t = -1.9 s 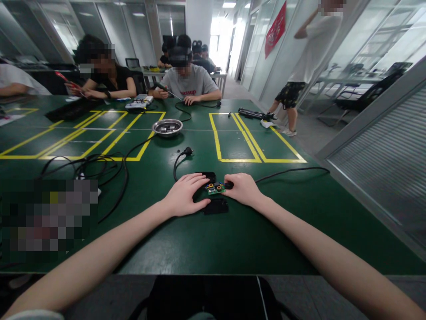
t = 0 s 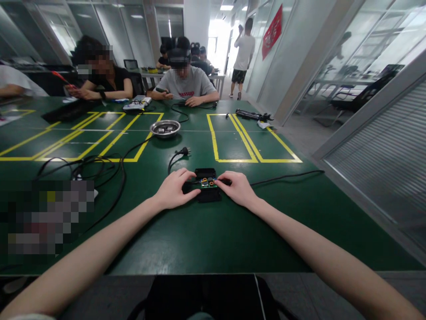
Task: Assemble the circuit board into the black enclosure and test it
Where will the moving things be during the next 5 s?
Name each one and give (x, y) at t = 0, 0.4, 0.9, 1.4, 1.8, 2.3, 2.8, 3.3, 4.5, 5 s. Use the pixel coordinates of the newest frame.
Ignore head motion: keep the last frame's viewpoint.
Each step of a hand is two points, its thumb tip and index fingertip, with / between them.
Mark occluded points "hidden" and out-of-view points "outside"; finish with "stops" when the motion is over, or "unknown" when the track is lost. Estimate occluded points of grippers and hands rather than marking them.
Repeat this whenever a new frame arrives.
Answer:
green circuit board with power cord: (208, 183) (208, 183) (207, 183) (207, 193) (209, 189) stops
left hand: (199, 189)/(197, 179) (199, 186)/(197, 183) (192, 180)/(191, 183) (191, 187)/(188, 192) (191, 185)/(191, 190) (194, 189)/(193, 194) (196, 185)/(194, 192) (197, 185)/(196, 192) (198, 181)/(197, 183) (204, 198)/(202, 184)
right hand: (214, 181)/(216, 184) (214, 181)/(216, 185) (223, 175)/(231, 188) (221, 185)/(230, 194) (223, 181)/(232, 191) (223, 186)/(232, 193) (219, 182)/(227, 192) (219, 182)/(228, 192) (216, 177)/(216, 178) (217, 180)/(214, 178)

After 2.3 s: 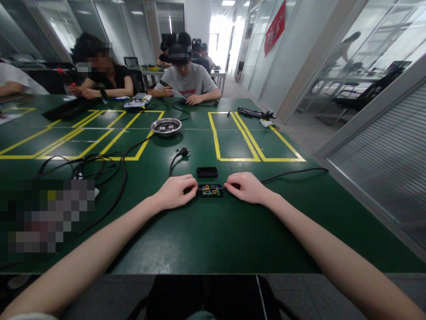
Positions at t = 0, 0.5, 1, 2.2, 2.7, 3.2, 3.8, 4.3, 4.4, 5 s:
black enclosure lid: (207, 172) (207, 172) (207, 172) (207, 171) (208, 177) (210, 178) (209, 178) (211, 184) stops
left hand: (195, 189)/(194, 193) (197, 184)/(195, 191) (198, 184)/(197, 191) (199, 180)/(198, 182) (205, 197)/(204, 183) (204, 197)/(203, 181) (204, 197)/(203, 179) (204, 197)/(204, 183) (204, 196)/(204, 186) (207, 194)/(208, 184)
right hand: (225, 185)/(234, 192) (221, 181)/(229, 191) (220, 181)/(230, 191) (218, 176)/(217, 177) (218, 179)/(215, 178) (218, 178)/(213, 174) (218, 180)/(215, 176) (219, 191)/(219, 185) (219, 196)/(219, 188) (216, 192)/(210, 184)

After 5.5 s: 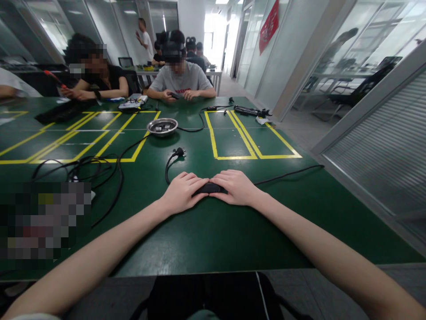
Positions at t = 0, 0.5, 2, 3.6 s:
black enclosure base: (210, 193) (207, 191) (208, 192) (286, 148)
black enclosure lid: (210, 188) (204, 185) (208, 185) (287, 144)
left hand: (207, 194)/(209, 181) (205, 185)/(203, 187) (204, 195)/(207, 175) (204, 198)/(208, 192)
right hand: (209, 195)/(210, 186) (213, 191)/(203, 183) (210, 184)/(209, 184) (285, 146)/(292, 139)

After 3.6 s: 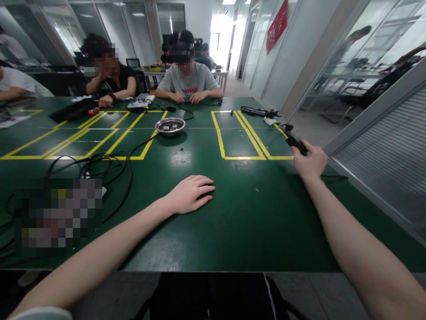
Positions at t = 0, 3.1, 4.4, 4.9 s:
black enclosure base: (296, 148) hidden (217, 211) (216, 207)
black enclosure lid: (297, 145) hidden (213, 181) (212, 177)

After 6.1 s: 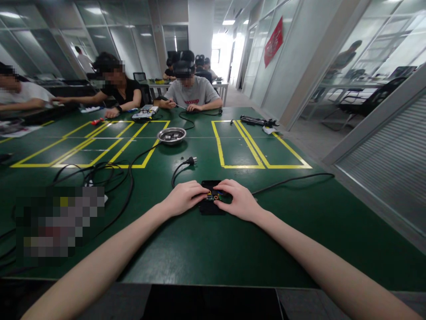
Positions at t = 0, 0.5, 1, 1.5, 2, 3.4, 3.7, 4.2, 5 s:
green circuit board with power cord: (214, 196) (213, 193) (211, 206) (214, 204) stops
black enclosure base: (212, 210) (212, 210) (212, 210) (212, 210) (212, 210) (216, 203) stops
black enclosure lid: (211, 184) (211, 184) (211, 184) (211, 184) (211, 184) (214, 183) (217, 185) (214, 187) (216, 195)
left hand: (206, 196)/(210, 194) (202, 191)/(199, 194) (202, 194)/(190, 203) (205, 193)/(195, 202) (203, 190)/(198, 197) (215, 208)/(210, 189) (215, 208)/(211, 190) (210, 206)/(205, 185) (212, 205)/(215, 190)
right hand: (216, 201)/(212, 192) (227, 188)/(231, 197) (225, 199)/(229, 208) (226, 196)/(232, 204) (232, 194)/(229, 201) (223, 189)/(218, 178) (224, 190)/(223, 183) (224, 190)/(218, 180) (220, 198)/(217, 195)

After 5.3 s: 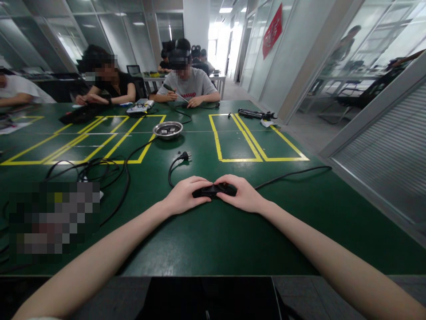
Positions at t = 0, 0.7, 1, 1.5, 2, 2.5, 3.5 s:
left hand: (211, 200)/(214, 187) (209, 199)/(214, 187) (209, 198)/(213, 188) (211, 196)/(209, 191) (214, 201)/(208, 192) (215, 199)/(211, 190) (210, 188)/(208, 194)

